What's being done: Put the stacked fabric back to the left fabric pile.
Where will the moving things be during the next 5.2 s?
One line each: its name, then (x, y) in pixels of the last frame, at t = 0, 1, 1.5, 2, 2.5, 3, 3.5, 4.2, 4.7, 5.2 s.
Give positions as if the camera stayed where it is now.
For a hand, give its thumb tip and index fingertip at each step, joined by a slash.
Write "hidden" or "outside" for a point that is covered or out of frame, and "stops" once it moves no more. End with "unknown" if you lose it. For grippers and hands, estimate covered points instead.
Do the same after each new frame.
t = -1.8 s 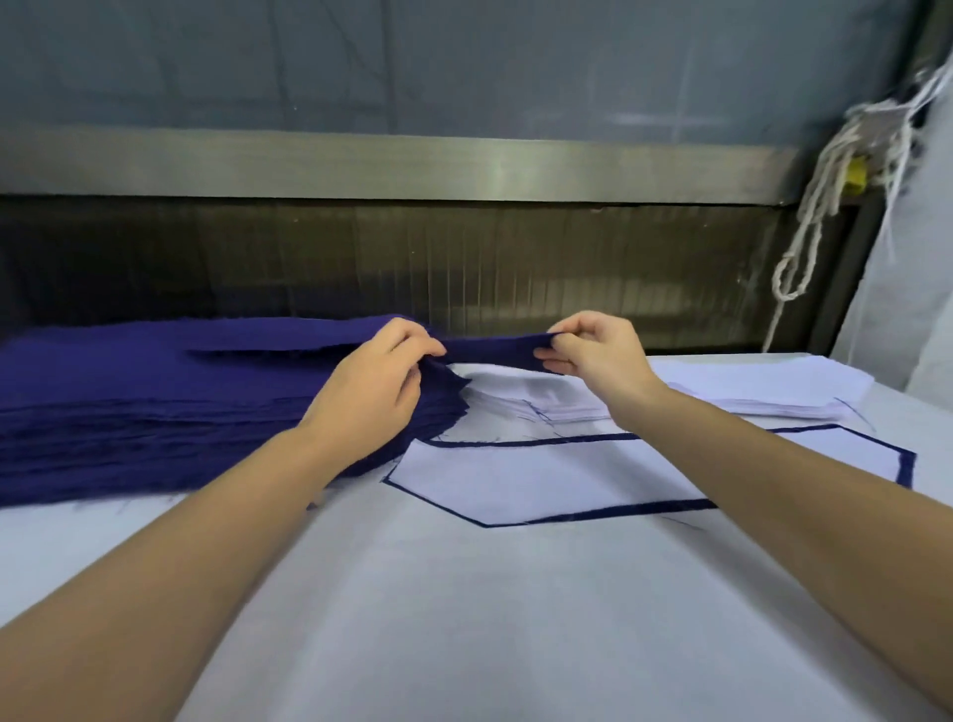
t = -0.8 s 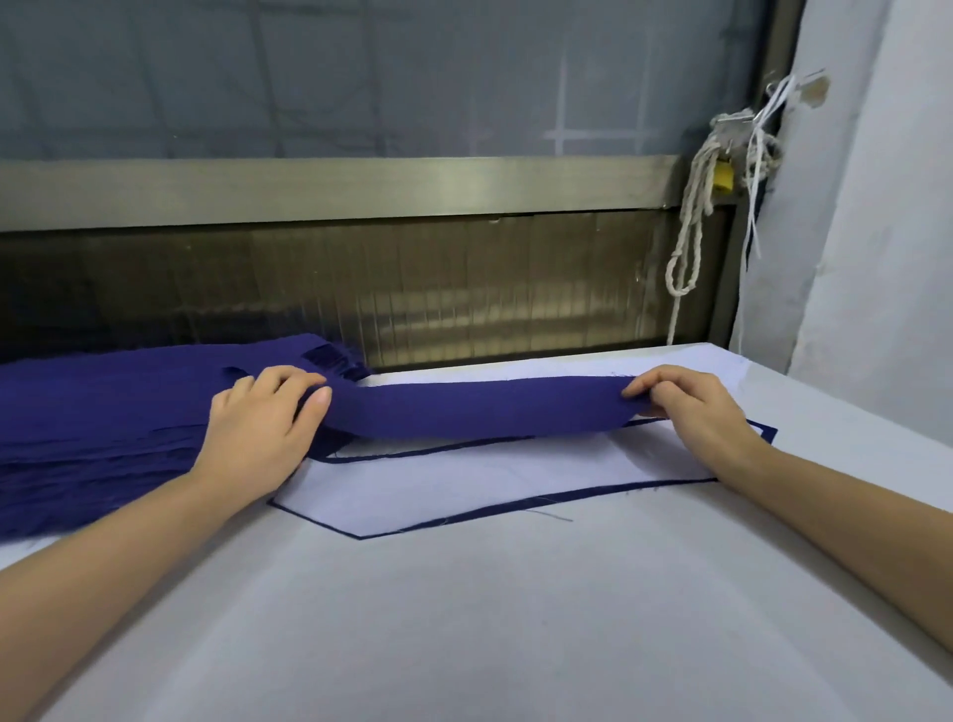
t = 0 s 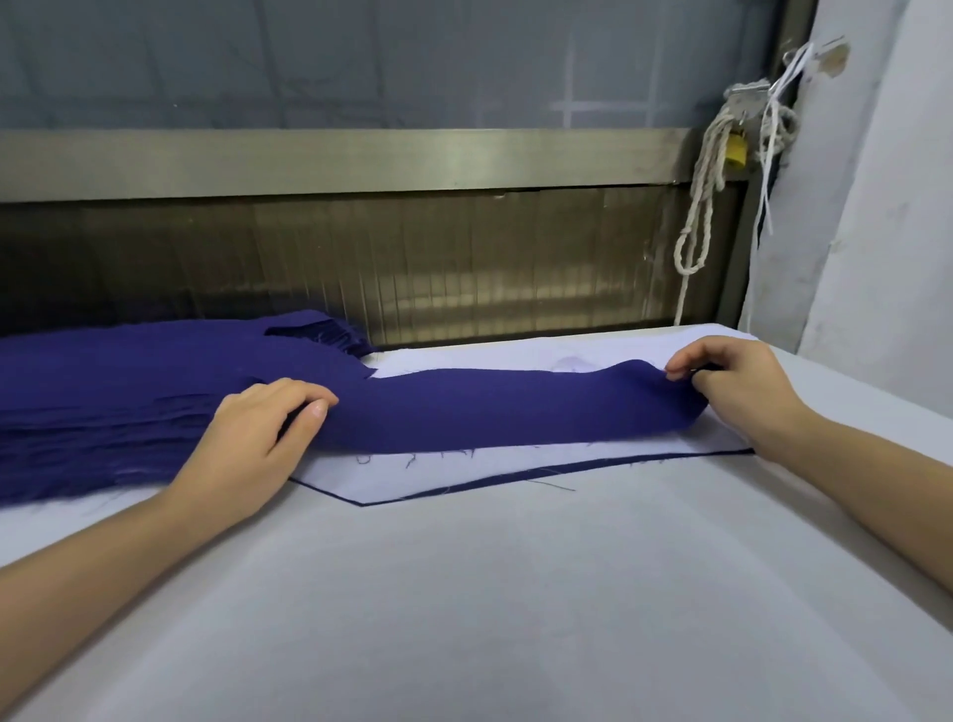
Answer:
dark blue fabric strip: (491, 408) (515, 436) (508, 437) (514, 440) (517, 441) stops
left hand: (317, 401)/(337, 399) (326, 451)/(344, 442) (308, 428)/(334, 423) (319, 454)/(343, 441) (327, 477)/(348, 452) (329, 474)/(348, 452) (325, 465)/(343, 443) (323, 475)/(346, 459) (316, 446)/(333, 412) (325, 469)/(348, 419)
right hand: (711, 380)/(671, 372) (711, 389)/(687, 399) (707, 385)/(686, 389) (705, 383)/(686, 385) (720, 387)/(687, 387) (720, 385)/(689, 386) stops

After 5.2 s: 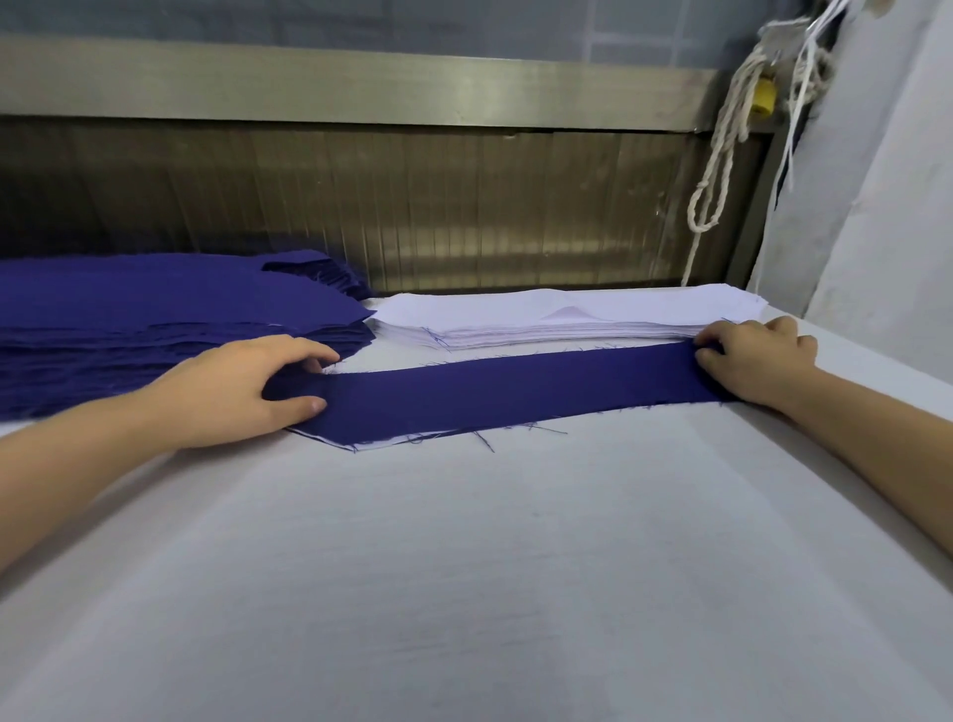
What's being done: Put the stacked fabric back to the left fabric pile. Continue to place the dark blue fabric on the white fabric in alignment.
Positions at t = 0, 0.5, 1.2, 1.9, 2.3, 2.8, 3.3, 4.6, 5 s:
dark blue fabric strip: (518, 389) (509, 394) (358, 306) (104, 285) (97, 288) (105, 295) stops
dark blue fabric strip with frayed edge: hidden hidden hidden hidden hidden (131, 257) (144, 232) (349, 348) (411, 386)
left hand: (322, 402)/(346, 355) (324, 412)/(318, 399) (139, 271)/(133, 255) outside outside (160, 256)/(158, 253) (113, 242)/(117, 218) (367, 389)/(353, 377) (381, 377)/(397, 394)
right hand: (705, 344)/(696, 341) (705, 347)/(708, 326) (574, 283)/(573, 274) (347, 278)/(345, 262) (301, 255)/(291, 230) (272, 237)/(273, 239) (272, 182)/(263, 184) (509, 322)/(519, 351) (588, 358)/(553, 357)

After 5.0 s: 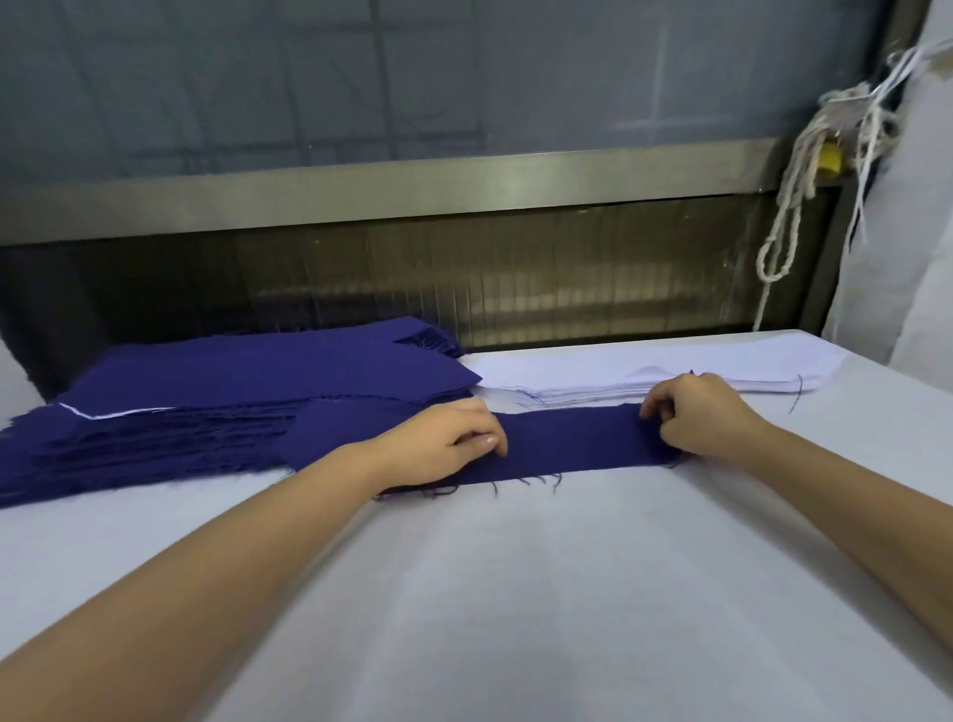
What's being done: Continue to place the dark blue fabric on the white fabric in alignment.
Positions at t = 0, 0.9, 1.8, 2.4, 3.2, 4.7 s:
dark blue fabric strip with frayed edge: (514, 444) (564, 455) (561, 469) stops
white fabric strip: hidden hidden (651, 362) (653, 358) (648, 356) (549, 432)
left hand: (493, 438)/(505, 452) (537, 476)/(562, 450) (542, 433)/(537, 402) (519, 349)/(518, 340) (500, 312)/(508, 310) (381, 407)/(399, 405)
right hand: (671, 416)/(637, 414) (660, 403)/(678, 398) (556, 368)/(549, 374) (548, 353)/(551, 358) (621, 354)/(592, 332) (730, 412)/(704, 392)

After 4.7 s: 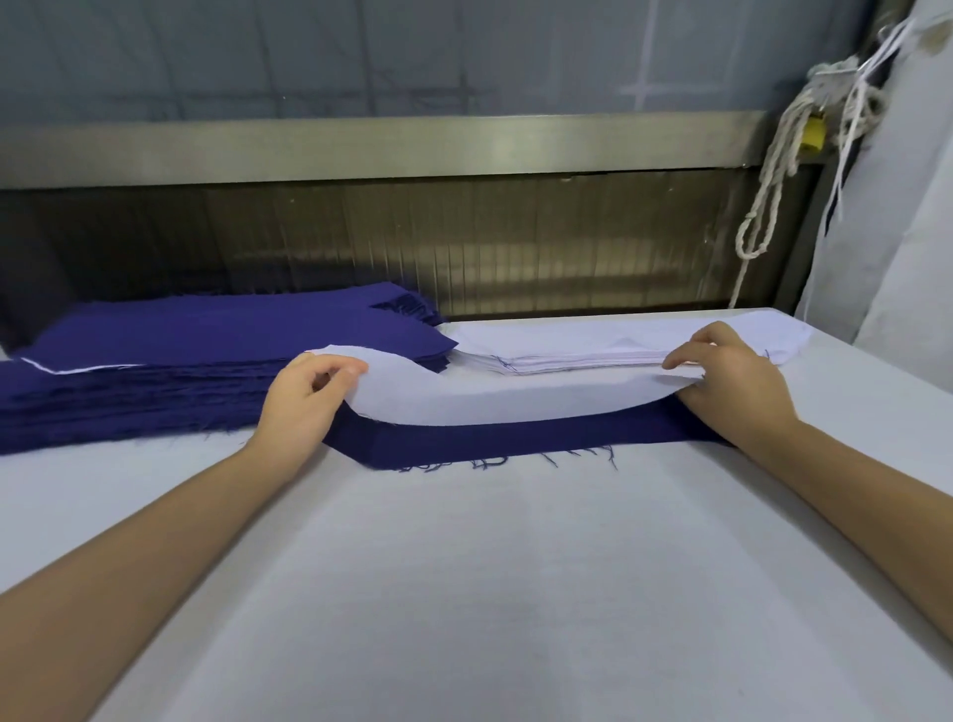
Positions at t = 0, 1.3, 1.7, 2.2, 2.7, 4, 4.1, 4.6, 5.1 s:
white fabric strip: (521, 399) (527, 411) (529, 404) (530, 415) stops
left hand: (353, 369)/(371, 368) (342, 406)/(366, 391) (356, 402)/(372, 384) (362, 421)/(384, 402) (362, 426)/(387, 411) (355, 415)/(367, 397) (355, 413)/(366, 402) (364, 405)/(367, 403) (452, 357)/(457, 359)
right hand: (696, 383)/(673, 363) (691, 386)/(682, 380) (706, 374)/(691, 376) (703, 391)/(686, 395) (702, 392)/(685, 396) (713, 387)/(696, 398) (714, 380)/(699, 395) (641, 370)/(629, 354) (518, 340)/(513, 344)

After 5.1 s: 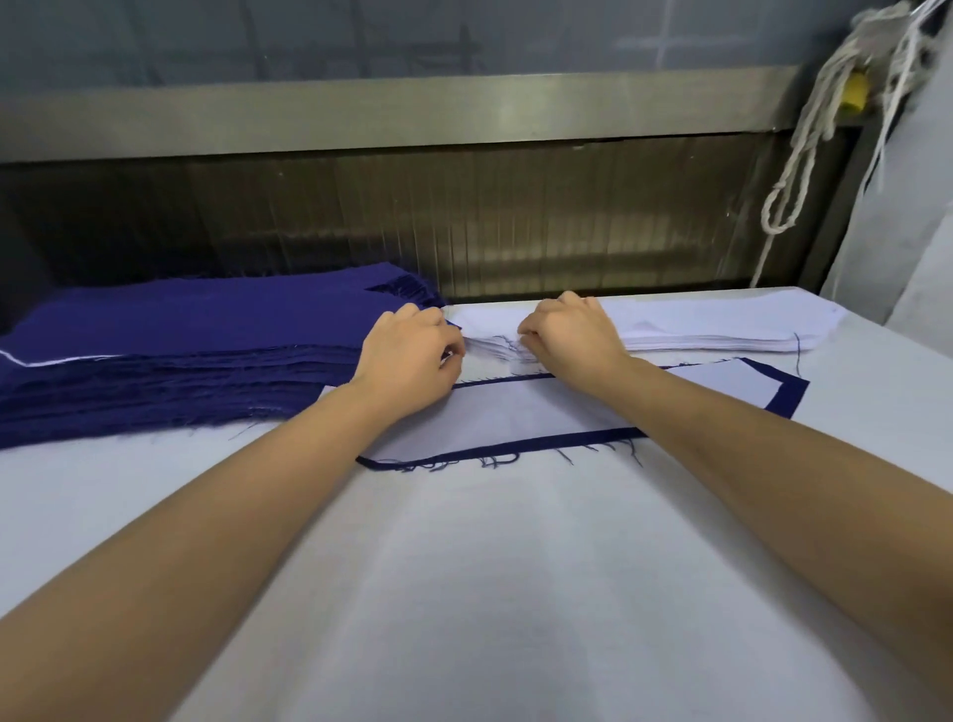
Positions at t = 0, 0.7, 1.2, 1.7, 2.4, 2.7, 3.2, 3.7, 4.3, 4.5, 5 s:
white fabric strip: (643, 317) (646, 318) (644, 318) (645, 317) (645, 311) (644, 317) (649, 310) (566, 315) (530, 386) (528, 401) (525, 397)
left hand: (455, 344)/(461, 346) (479, 344)/(480, 302) (474, 344)/(476, 303) (488, 353)/(493, 303) (500, 287)/(482, 260) (479, 276)/(475, 273) (479, 294)/(482, 288) (408, 323)/(405, 290) (352, 380)/(355, 350) (339, 393)/(352, 371) (321, 390)/(334, 368)
right hand: (526, 325)/(520, 329) (536, 317)/(539, 323) (542, 316)/(540, 314) (553, 296)/(543, 303) (534, 287)/(528, 285) (533, 291)/(525, 292) (574, 280)/(576, 267) (633, 317)/(646, 292) (692, 367)/(672, 322) (689, 360)/(662, 329) (714, 362)/(679, 332)

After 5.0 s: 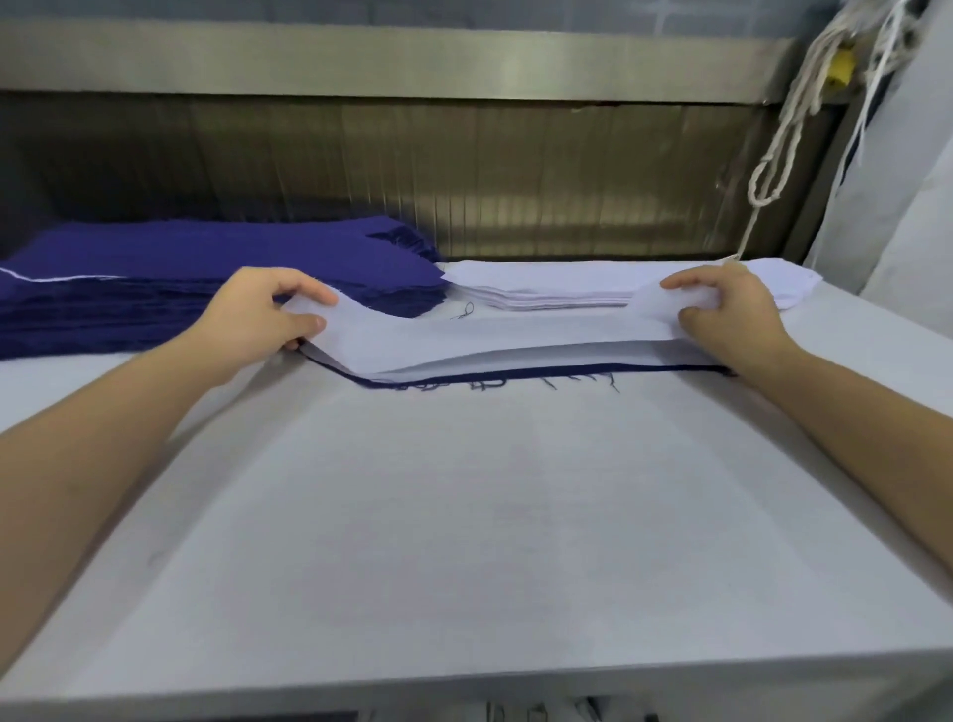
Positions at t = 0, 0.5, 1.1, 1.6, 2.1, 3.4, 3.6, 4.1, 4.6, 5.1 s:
white fabric strip: (514, 332) (522, 345) (524, 350) (526, 351) (534, 352) (532, 353) (533, 353) (520, 368) stops
left hand: (320, 320)/(333, 299) (329, 336)/(346, 320) (340, 328)/(342, 305) (350, 334)/(358, 305) (352, 348)/(365, 313) (332, 333)/(350, 323) (331, 333)/(350, 320) (329, 253)/(334, 239) (331, 237)/(328, 231) (328, 245)/(327, 233)
right hand: (693, 309)/(663, 282) (687, 315)/(668, 305) (692, 329)/(670, 309) (710, 329)/(684, 302) (708, 336)/(691, 306) (724, 333)/(691, 322) (700, 328)/(670, 320) (517, 265)/(496, 260) (388, 220)/(367, 209) (370, 228)/(361, 229)

